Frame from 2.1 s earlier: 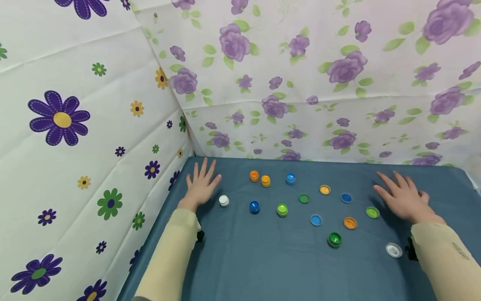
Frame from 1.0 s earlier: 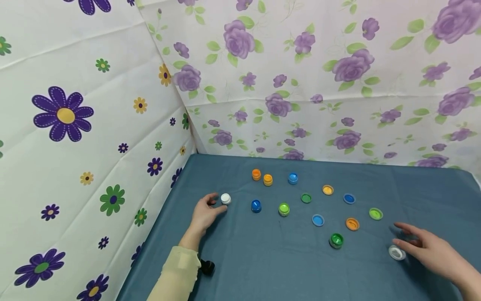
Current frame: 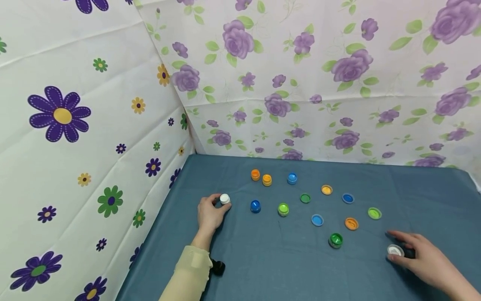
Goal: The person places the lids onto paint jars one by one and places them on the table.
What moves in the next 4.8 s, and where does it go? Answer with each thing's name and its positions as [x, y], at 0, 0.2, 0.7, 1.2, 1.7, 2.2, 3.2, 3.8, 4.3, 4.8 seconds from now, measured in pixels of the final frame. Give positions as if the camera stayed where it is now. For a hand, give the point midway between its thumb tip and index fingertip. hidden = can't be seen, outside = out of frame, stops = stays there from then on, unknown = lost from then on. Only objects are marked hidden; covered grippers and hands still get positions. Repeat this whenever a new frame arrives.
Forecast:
white paint jar: [225, 199] [220, 198] [232, 195] [250, 201] [271, 207] [279, 212] [284, 219] [285, 220] [286, 223] [282, 220]
white jar lid: [395, 252] [396, 251] [396, 251] [367, 232] [333, 210] [301, 208] [289, 217] [292, 220] [293, 222] [287, 217]
left hand: [223, 198] [221, 196] [233, 194] [248, 200] [267, 203] [276, 209] [280, 214] [283, 218] [284, 220] [280, 214]
right hand: [379, 243] [378, 243] [379, 247] [376, 224] [328, 210] [291, 204] [286, 216] [286, 220] [291, 220] [285, 217]

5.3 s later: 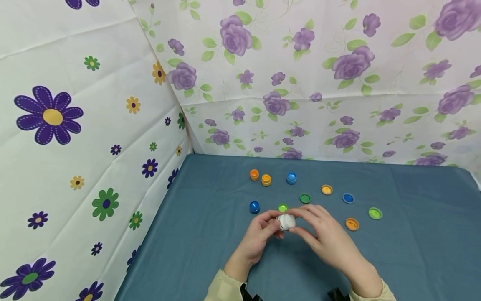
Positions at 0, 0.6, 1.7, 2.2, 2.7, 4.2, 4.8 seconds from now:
white paint jar: [283, 222] [284, 224] [282, 225] [286, 231] [287, 232] [230, 222] [223, 221]
white jar lid: [289, 221] [291, 223] [289, 222] [295, 227] [296, 228] [232, 218] [223, 218]
left hand: [280, 217] [284, 221] [283, 222] [287, 229] [288, 230] [233, 219] [223, 219]
right hand: [284, 220] [286, 223] [284, 222] [289, 227] [290, 229] [320, 219] [338, 222]

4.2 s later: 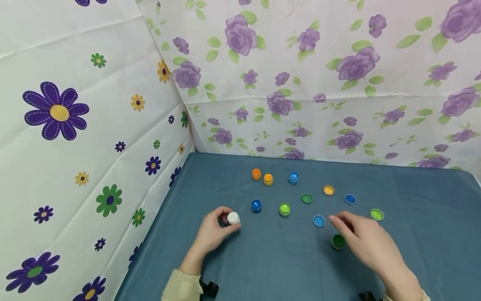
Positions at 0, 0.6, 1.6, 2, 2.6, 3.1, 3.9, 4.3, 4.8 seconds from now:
white jar lid: [234, 217] [224, 217] stops
left hand: [235, 218] [225, 218] [224, 217] [220, 210] [252, 204] [253, 203] [256, 206] [260, 199] [263, 202]
right hand: [322, 219] [340, 222] [340, 222] [351, 224] [364, 233] [364, 233] [363, 231] [358, 221] [344, 196]

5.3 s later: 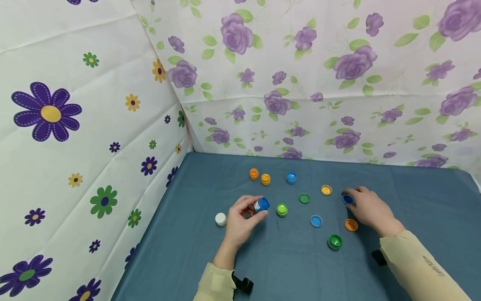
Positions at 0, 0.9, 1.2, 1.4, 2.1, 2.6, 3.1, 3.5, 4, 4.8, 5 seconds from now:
dark blue paint jar: [262, 205] [268, 207] [269, 206] [270, 207] [277, 213] [277, 213] [279, 216] [279, 217] [281, 219] stops
dark blue jar lid: [348, 199] [350, 187] [332, 204] [319, 206] [300, 210] [292, 214] [289, 215] [289, 217] stops
left hand: [262, 203] [265, 207] [266, 205] [267, 205] [274, 211] [274, 211] [277, 213] [279, 215] [280, 215] [280, 216] [282, 219]
right hand: [340, 199] [338, 185] [324, 196] [311, 198] [292, 207] [287, 211] [285, 214] [284, 216] [286, 218] stops

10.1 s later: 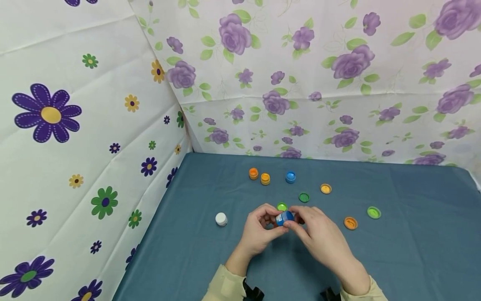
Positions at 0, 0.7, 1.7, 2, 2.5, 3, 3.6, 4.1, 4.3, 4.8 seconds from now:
dark blue paint jar: [280, 220] [280, 221] [229, 218] [231, 220] stops
dark blue jar lid: [288, 217] [284, 219] [230, 215] stops
left hand: [281, 220] [282, 218] [232, 215] [233, 217] [232, 219] [236, 215] [261, 209] [276, 207] stops
right hand: [281, 215] [282, 218] [307, 224] [308, 224] [318, 215] [324, 212] [377, 205] [379, 211] stops

